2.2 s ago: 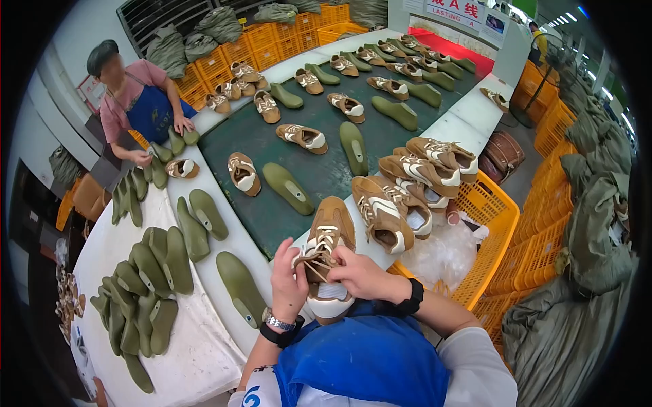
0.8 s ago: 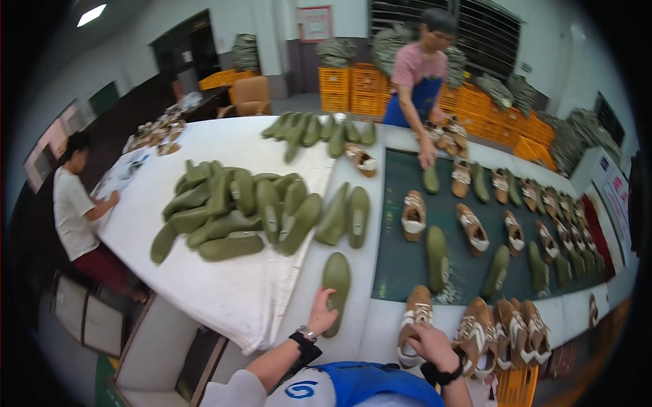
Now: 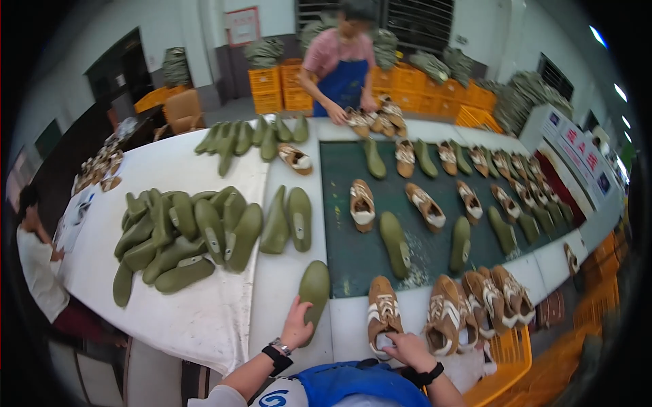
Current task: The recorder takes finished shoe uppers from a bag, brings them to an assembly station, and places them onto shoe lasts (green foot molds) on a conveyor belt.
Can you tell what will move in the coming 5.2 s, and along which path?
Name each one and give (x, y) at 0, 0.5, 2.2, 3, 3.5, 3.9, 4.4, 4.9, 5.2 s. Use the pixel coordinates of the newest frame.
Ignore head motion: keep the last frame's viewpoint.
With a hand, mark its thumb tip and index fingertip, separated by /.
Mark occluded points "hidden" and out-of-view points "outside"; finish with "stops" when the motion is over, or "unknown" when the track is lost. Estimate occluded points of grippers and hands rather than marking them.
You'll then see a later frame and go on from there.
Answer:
brown and white sneaker upper: (383, 315) (389, 316) (385, 324) (336, 215) (335, 202) (346, 209) stops
green shoe last: (313, 297) (340, 271) (373, 261) stops
brown and white sneaker upper: (443, 313) (443, 313) (443, 313) (443, 313) (443, 313) (443, 313) (443, 313) (436, 308) (407, 337)
left hand: (310, 322)/(310, 304) (333, 287)/(337, 273) (297, 349)/(291, 322) (304, 352)/(296, 325) (303, 356)/(295, 331) (295, 343)/(296, 315) (334, 377)/(349, 363) (380, 375)/(388, 363) (393, 324)/(399, 314)
right hand: (384, 349)/(387, 336) (383, 361)/(387, 353) (387, 362)/(386, 354) (332, 233)/(335, 227) (344, 235)/(341, 223) (390, 371)/(385, 366) outside (432, 309)/(432, 309) (418, 330)/(416, 330)

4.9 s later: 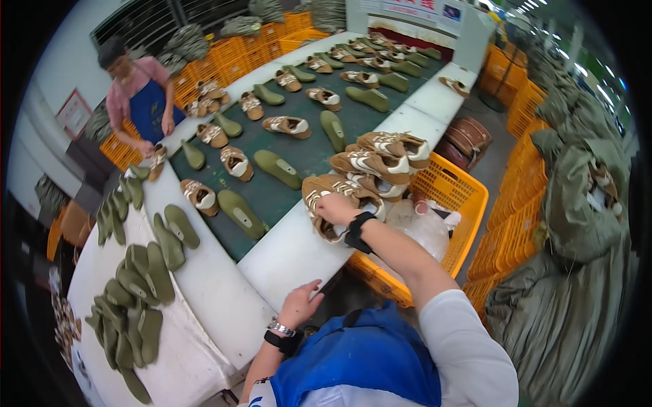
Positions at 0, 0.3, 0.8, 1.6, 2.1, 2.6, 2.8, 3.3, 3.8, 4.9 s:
brown and white sneaker upper: (323, 209) (295, 250) (281, 324) (254, 327) (257, 308) (259, 311) (251, 311) (253, 301) (255, 293) (259, 286)
left hand: (319, 296)/(318, 282) (265, 247)/(265, 236) (285, 296)/(292, 301) (261, 295)/(268, 294) (259, 274)/(264, 281) (257, 274)/(263, 282) (254, 278)/(263, 285) (243, 270)/(250, 276) (244, 265)/(246, 267) (244, 263)/(249, 263)
right hand: (319, 212)/(321, 212) (298, 237)/(299, 238) (303, 276)/(304, 282) (269, 296)/(267, 292) (274, 281)/(271, 280) (265, 282)/(270, 281) (261, 286)/(265, 283) (258, 268)/(256, 267) (244, 273)/(247, 267) (248, 258)/(251, 253)

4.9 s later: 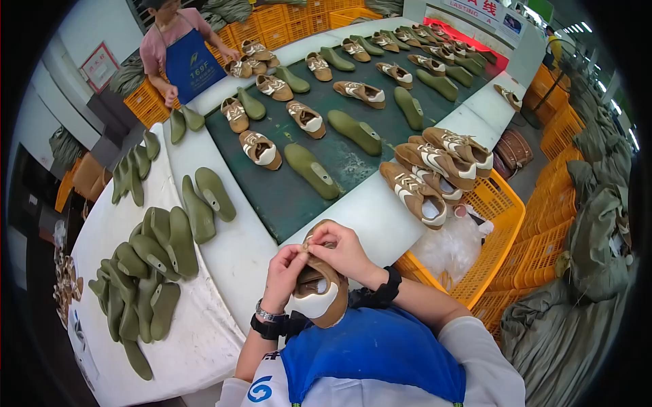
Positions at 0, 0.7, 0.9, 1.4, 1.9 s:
brown and white sneaker upper: (321, 280) (322, 282) (323, 284) (317, 283) (302, 235)
left hand: (303, 251)/(307, 251) (312, 249)/(318, 249) (313, 253)/(319, 254) (304, 251)/(304, 244) (274, 260)/(272, 262)
right hand: (311, 247)/(316, 242) (318, 247)/(308, 237) (319, 251)/(314, 247) (315, 272)/(304, 239) (342, 227)/(341, 222)

